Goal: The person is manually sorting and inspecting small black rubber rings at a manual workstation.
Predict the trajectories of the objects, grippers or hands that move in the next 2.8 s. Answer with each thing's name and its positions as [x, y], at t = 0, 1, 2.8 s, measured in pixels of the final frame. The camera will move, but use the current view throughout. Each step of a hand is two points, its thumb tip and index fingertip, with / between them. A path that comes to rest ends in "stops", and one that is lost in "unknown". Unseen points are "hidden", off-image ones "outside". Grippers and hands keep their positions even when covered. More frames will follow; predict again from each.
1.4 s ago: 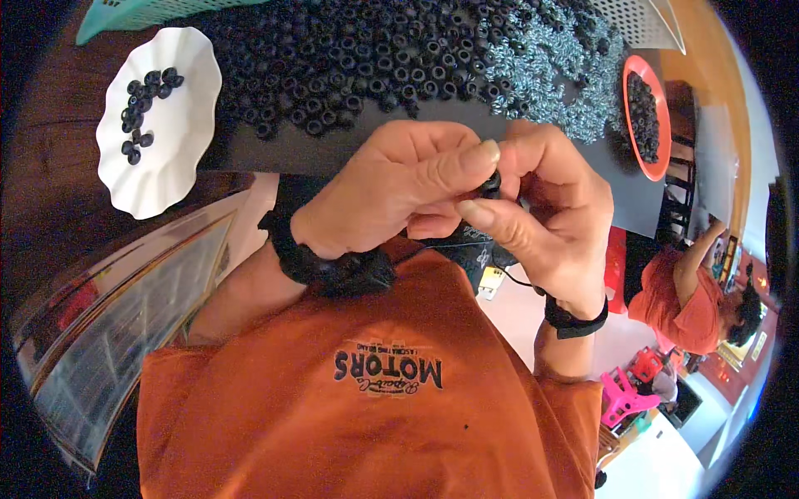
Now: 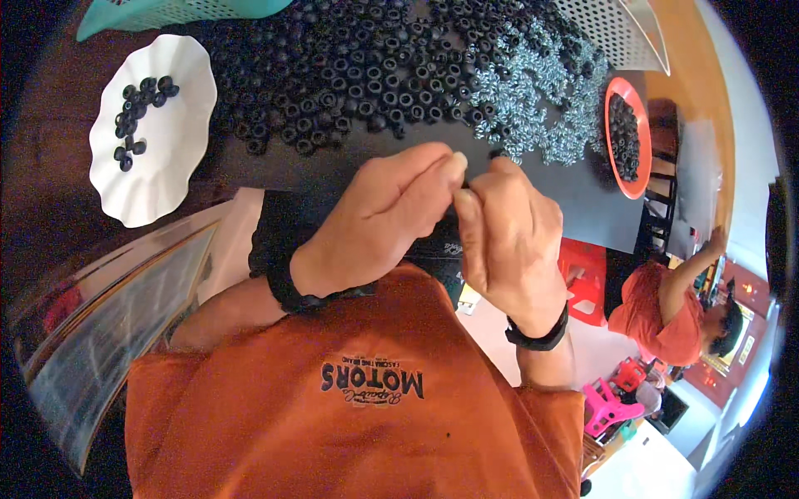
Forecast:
left hand: [456, 166]/[447, 203] [469, 179]/[469, 178] [433, 144]/[430, 184]
right hand: [462, 197]/[471, 194] [465, 196]/[474, 195] [452, 183]/[468, 175]

